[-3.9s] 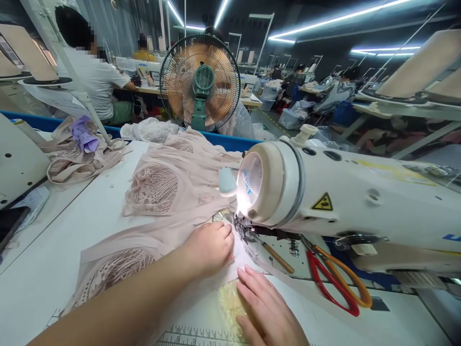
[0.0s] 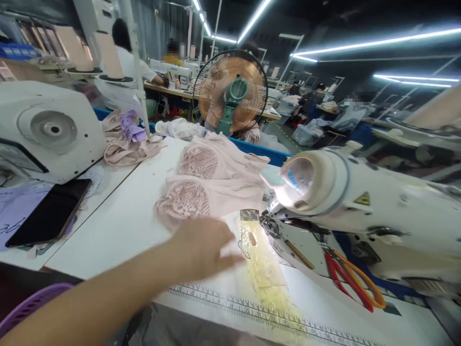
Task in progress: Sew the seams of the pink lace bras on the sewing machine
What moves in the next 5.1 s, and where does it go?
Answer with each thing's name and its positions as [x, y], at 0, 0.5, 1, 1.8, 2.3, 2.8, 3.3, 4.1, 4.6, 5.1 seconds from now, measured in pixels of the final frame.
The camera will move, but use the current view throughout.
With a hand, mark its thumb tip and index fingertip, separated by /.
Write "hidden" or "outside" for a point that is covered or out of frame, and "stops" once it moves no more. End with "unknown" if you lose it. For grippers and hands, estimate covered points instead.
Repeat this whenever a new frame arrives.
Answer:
pink lace bra: hidden [249, 313] [198, 243] [200, 241] [199, 235] [200, 231] [201, 231] [202, 219] [202, 242] [220, 260]
left hand: [238, 256]/[231, 243] [216, 268]/[209, 227] [165, 196]/[166, 182] [267, 260]/[262, 237] [270, 245]/[264, 226] [265, 235]/[263, 222] [259, 257]/[266, 248] [256, 231]/[261, 222] [218, 217]/[229, 212] [196, 212]/[198, 211]

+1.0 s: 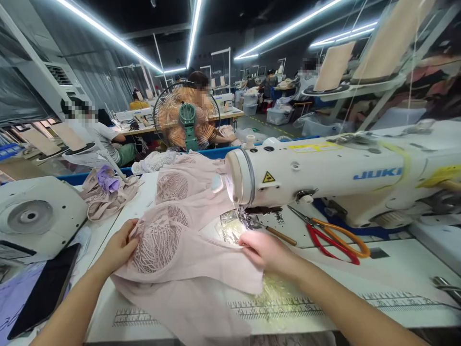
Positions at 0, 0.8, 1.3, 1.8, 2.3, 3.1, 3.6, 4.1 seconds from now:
pink lace bra: [180, 269] [183, 267] [181, 261] [181, 257] [181, 257] [177, 245] [185, 266] [187, 279]
left hand: [141, 237]/[142, 223] [248, 260]/[241, 239] [248, 244]/[242, 227] [243, 236]/[240, 224] [241, 260]/[248, 248] [234, 235]/[238, 225] [195, 237]/[206, 227] [164, 243]/[171, 239]
right hand: [244, 252]/[240, 252] [271, 296]/[258, 278] [265, 289]/[258, 265] [262, 285]/[254, 262] [256, 280]/[247, 254] [259, 275]/[253, 258] unknown

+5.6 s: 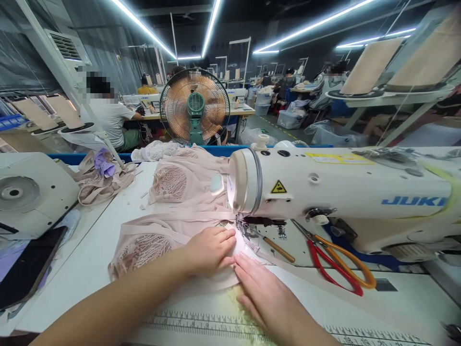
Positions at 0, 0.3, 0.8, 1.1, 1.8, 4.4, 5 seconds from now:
pink lace bra: [176, 218] [179, 217] [179, 215] [180, 214] [180, 211] [175, 202] [175, 202]
left hand: [234, 262]/[236, 240] [238, 255]/[236, 235] [239, 254]/[237, 237] [239, 253]/[235, 239] [233, 236]/[230, 234] [177, 270]/[180, 244] outside
right hand: [242, 291]/[232, 264] [251, 308]/[244, 276] [254, 305]/[244, 277] [253, 302]/[244, 275] [248, 287]/[240, 260] unknown

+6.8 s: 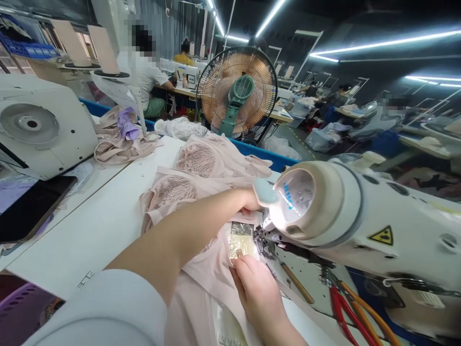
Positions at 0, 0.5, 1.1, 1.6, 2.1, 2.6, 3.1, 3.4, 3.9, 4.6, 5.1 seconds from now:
pink lace bra: hidden hidden [200, 182] [202, 180] [206, 176] [227, 171] stops
pink lace bra: [205, 288] [203, 287] [192, 279] [194, 268] [190, 267] [168, 253] [172, 256] [176, 238] [173, 247] [177, 251] [175, 247]
right hand: [237, 267]/[232, 273] [237, 268]/[231, 272] [238, 268]/[229, 267] [238, 267]/[230, 268] [238, 266]/[231, 269] [246, 267]/[244, 270] [251, 323]/[241, 298] [243, 329]/[248, 315] [233, 336]/[239, 307] [251, 338]/[245, 304] [249, 335]/[246, 302]

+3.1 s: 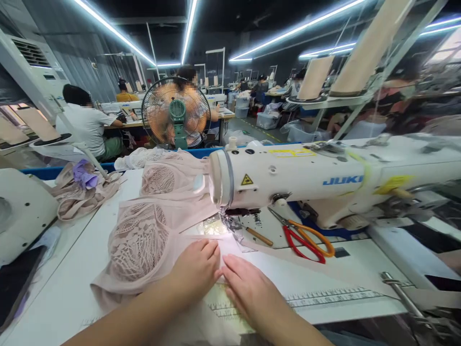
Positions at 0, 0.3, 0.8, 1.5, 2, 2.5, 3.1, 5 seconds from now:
pink lace bra: [155, 269] [154, 253] [152, 261] [158, 263] [156, 261] [156, 260] [156, 256] [152, 257]
left hand: [220, 272]/[220, 254] [213, 256]/[218, 239] [222, 252]/[216, 253] [226, 249]/[224, 231] [227, 249]/[225, 233] [226, 250]/[224, 231] [221, 238]/[222, 230] [181, 241]/[194, 231]
right hand: [229, 285]/[219, 272] [232, 296]/[232, 283] [221, 303]/[220, 280] [232, 295]/[222, 274] [230, 294]/[223, 272] [232, 291]/[223, 272] [227, 277]/[219, 259] unknown

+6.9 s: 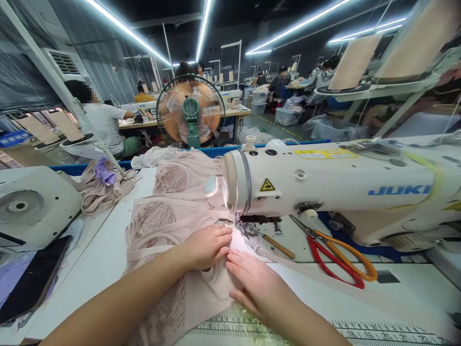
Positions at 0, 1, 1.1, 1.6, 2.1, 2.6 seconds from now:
pink lace bra: [180, 264] [183, 259] [183, 259] [172, 236] [166, 237] [167, 234]
left hand: [228, 251]/[233, 243] [230, 243]/[233, 235] [229, 242]/[233, 235] [236, 268]/[235, 263] [229, 265]/[237, 259] [228, 258]/[237, 254]
right hand: [232, 290]/[224, 265] [257, 286]/[245, 272] [254, 286]/[245, 271] [245, 290]/[236, 262] [245, 282]/[237, 256] [241, 281]/[233, 254]

